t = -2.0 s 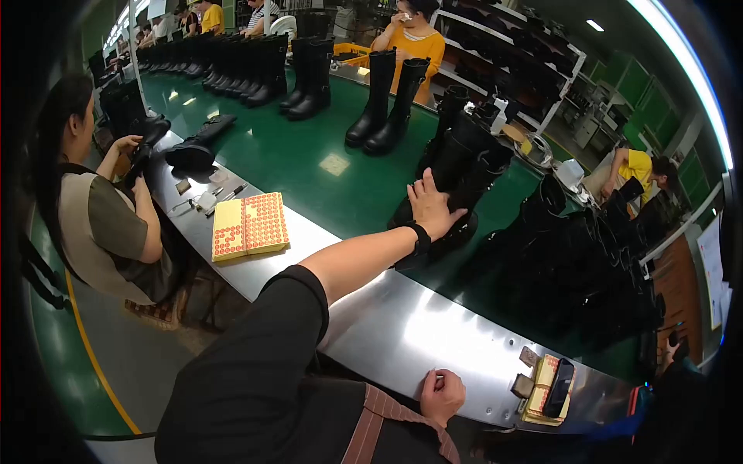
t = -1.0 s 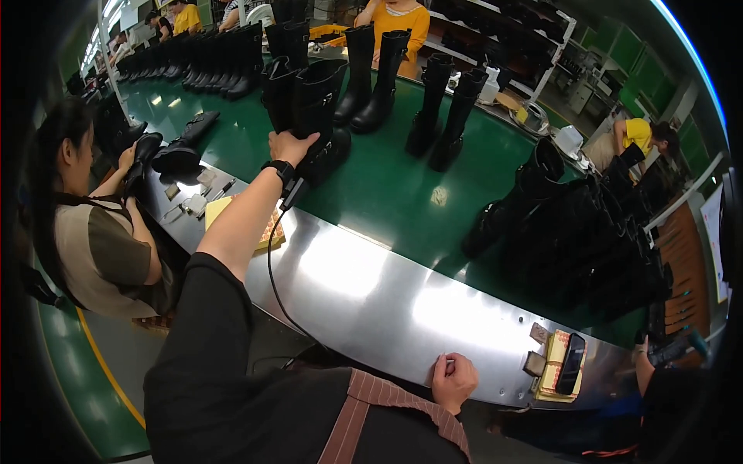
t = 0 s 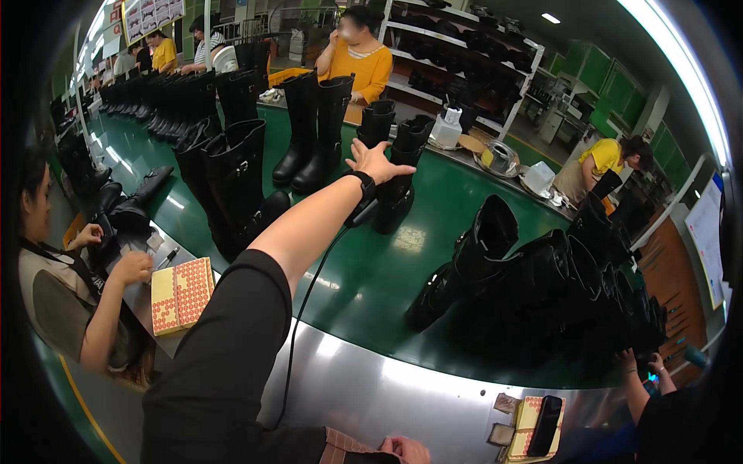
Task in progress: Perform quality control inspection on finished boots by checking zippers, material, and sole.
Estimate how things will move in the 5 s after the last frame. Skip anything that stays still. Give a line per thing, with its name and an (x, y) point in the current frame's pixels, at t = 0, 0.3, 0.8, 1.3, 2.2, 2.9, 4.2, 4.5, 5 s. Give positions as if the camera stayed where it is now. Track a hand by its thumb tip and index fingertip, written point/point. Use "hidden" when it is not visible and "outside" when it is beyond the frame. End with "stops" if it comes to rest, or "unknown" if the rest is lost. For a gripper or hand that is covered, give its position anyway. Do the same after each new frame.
black quilted tall boot: (371, 137) (376, 154) (350, 436) outside (231, 413) (261, 377) (271, 415) (277, 420) (275, 380)
black quilted tall boot: (402, 174) (398, 172) (377, 365) (421, 374) (494, 410) (495, 432) (449, 433) (445, 437) (460, 432)
left hand: (411, 171)/(385, 145) (389, 176)/(380, 168) (360, 360)/(350, 341) (342, 437)/(358, 418) (246, 397)/(188, 359) (223, 393)/(168, 292) (312, 408)/(340, 405) (306, 414)/(337, 408) (307, 414)/(324, 407)
right hand: (388, 442)/(393, 441) (391, 440)/(395, 444) (379, 451)/(403, 426) (363, 420)/(393, 400) (460, 441)/(476, 430) outside/(584, 451) (413, 456)/(392, 437) (409, 461)/(389, 443) (400, 460)/(393, 430)

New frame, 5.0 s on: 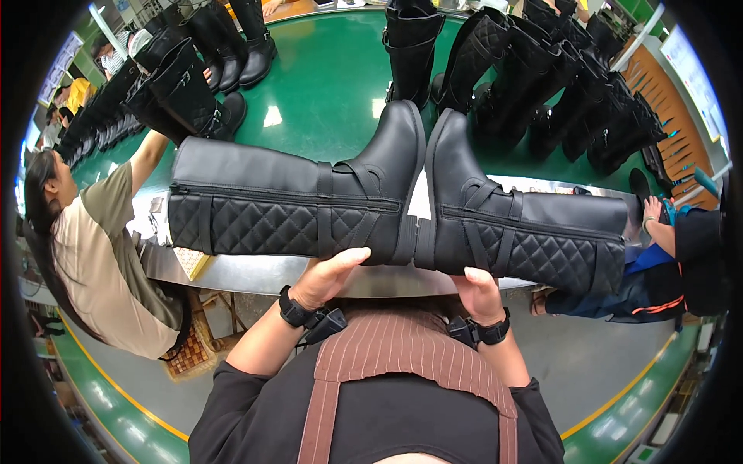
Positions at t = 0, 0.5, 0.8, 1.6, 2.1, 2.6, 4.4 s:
black quilted tall boot: (308, 200) (297, 212) (332, 239) (388, 119) (348, 105) (353, 137) (439, 268)
black quilted tall boot: (511, 223) (371, 241) (410, 263) (531, 155) (474, 112) (458, 133) (454, 328)
left hand: (358, 256)/(371, 242) (380, 269)/(383, 235) (394, 291)/(399, 238) (342, 199)/(387, 196) (331, 205)/(365, 194) (331, 204)/(368, 193) (389, 217)/(419, 226)
right hand: (467, 273)/(447, 245) (433, 253)/(456, 202) (465, 208)/(442, 190) (491, 231)/(457, 213) (501, 230)/(473, 209) (496, 228)/(470, 210) (485, 255)/(474, 224)

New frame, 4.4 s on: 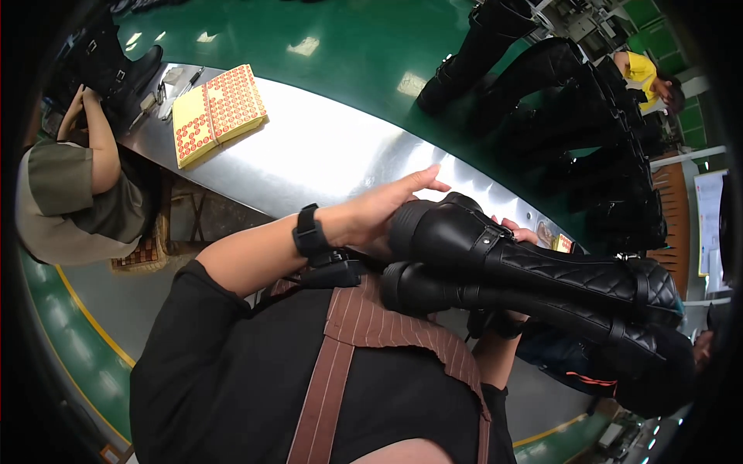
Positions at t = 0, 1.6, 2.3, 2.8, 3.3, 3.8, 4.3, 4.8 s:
black quilted tall boot: (528, 255) (521, 169) outside outside stops
black quilted tall boot: (534, 316) (498, 119) outside outside stops
pair of black buckled boots: (474, 56) (474, 56) (474, 56) (474, 56) (474, 56) (474, 56) (450, 44) outside
left hand: (438, 186)/(456, 209) (443, 230)/(439, 171) (371, 32)/(351, 3) (419, 23)/(402, 6) (391, 47)/(396, 30) (464, 114)/(457, 61) (460, 45)/(443, 38) outside
right hand: (516, 261)/(511, 230) (409, 279)/(447, 228) (439, 258)/(450, 245) (446, 253)/(451, 244) (435, 274)/(439, 263) (439, 256)/(443, 252) stops

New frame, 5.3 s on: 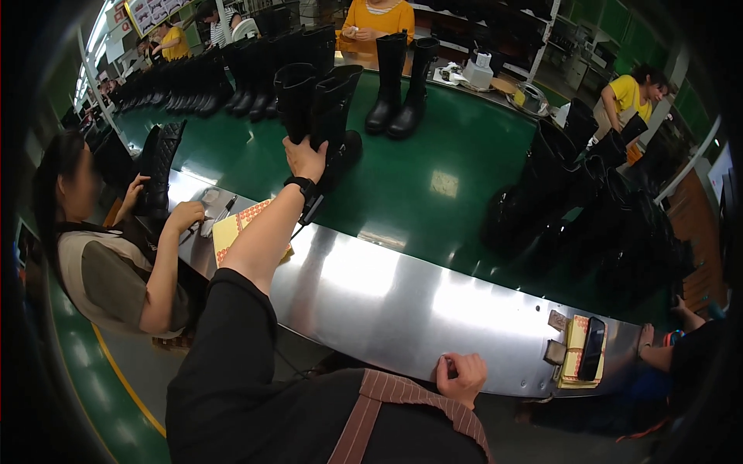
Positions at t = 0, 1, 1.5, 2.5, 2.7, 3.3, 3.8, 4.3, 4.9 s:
black quilted tall boot: (534, 186) (534, 186) (517, 195) (376, 286) (368, 284) (340, 273) (401, 264) (399, 268) (372, 295)
black quilted tall boot: (563, 209) (563, 209) (539, 189) (549, 301) (565, 308) (568, 321) stops
left hand: (325, 143)/(310, 134) (571, 203)/(583, 165) (533, 161)/(518, 147) (376, 371)/(247, 343) (373, 383)/(244, 293) (350, 329)/(366, 313) (384, 319)/(394, 294) (361, 328)/(418, 263) (276, 367)/(300, 362)
right hand: (446, 359)/(447, 359) (442, 360)/(444, 363) (440, 361)/(443, 364) (522, 334)/(525, 324) (535, 340)/(540, 333) (614, 403)/(616, 403) (469, 377)/(513, 323) (418, 292)/(449, 249) (452, 269)/(432, 265)

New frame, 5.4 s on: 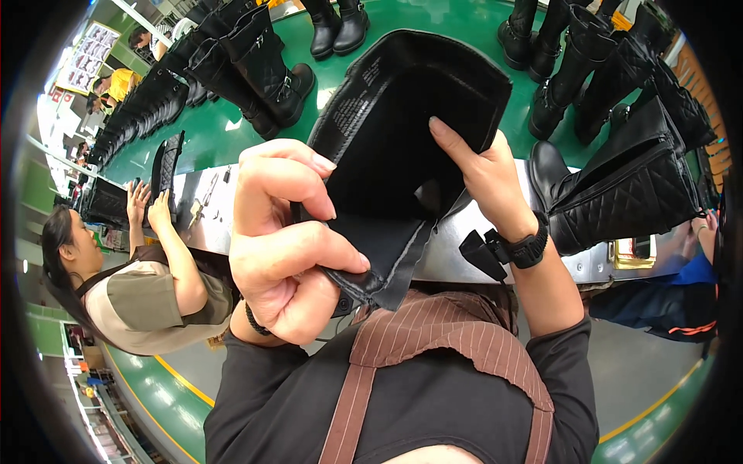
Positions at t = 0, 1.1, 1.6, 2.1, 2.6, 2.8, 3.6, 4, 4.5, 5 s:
black quilted tall boot: (401, 168) (391, 152) (396, 154) (383, 142) (376, 149) (377, 151) (370, 150) (397, 174) (365, 171) (361, 175)
left hand: (333, 283)/(357, 266) (311, 234)/(307, 224) (308, 225)/(314, 211) (265, 129)/(280, 121) (239, 124)/(259, 103) (246, 124)/(266, 102) (247, 172)/(270, 176) (385, 287)/(188, 221) (430, 267)/(427, 236) (422, 249)/(424, 233)
right hand: (438, 123)/(428, 113) (438, 178)/(431, 150) (445, 180)/(436, 154) (438, 159)/(430, 135) (437, 141)/(423, 135) (438, 132)/(422, 136) (430, 179)/(424, 142) (470, 221)/(482, 209) (444, 239)/(447, 245) (441, 233)/(437, 256)

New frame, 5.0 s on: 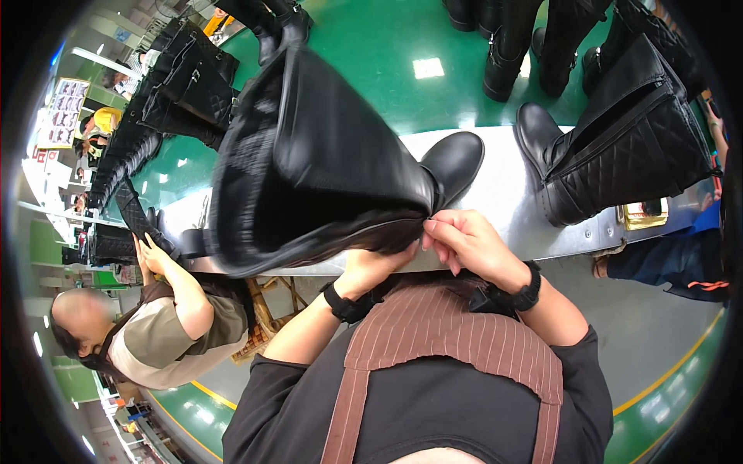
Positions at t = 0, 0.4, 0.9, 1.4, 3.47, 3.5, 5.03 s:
black quilted tall boot: (337, 174) (358, 146) (364, 142) (353, 137) (278, 166) stops
black quilted tall boot: (613, 142) (613, 142) (613, 142) (613, 142) (609, 155) (610, 153) (575, 126)
left hand: (413, 240)/(414, 222) (421, 243)/(409, 218) (418, 252)/(406, 207) (341, 145)/(260, 100) (565, 169)/(537, 95) (571, 159)/(544, 90) (543, 201)/(530, 235)
right hand: (427, 222)/(427, 246) (419, 214)/(423, 237) (446, 147)/(404, 116) (414, 191)/(436, 167) (659, 250)/(655, 253) (660, 256)/(656, 259) (539, 218)/(544, 192)

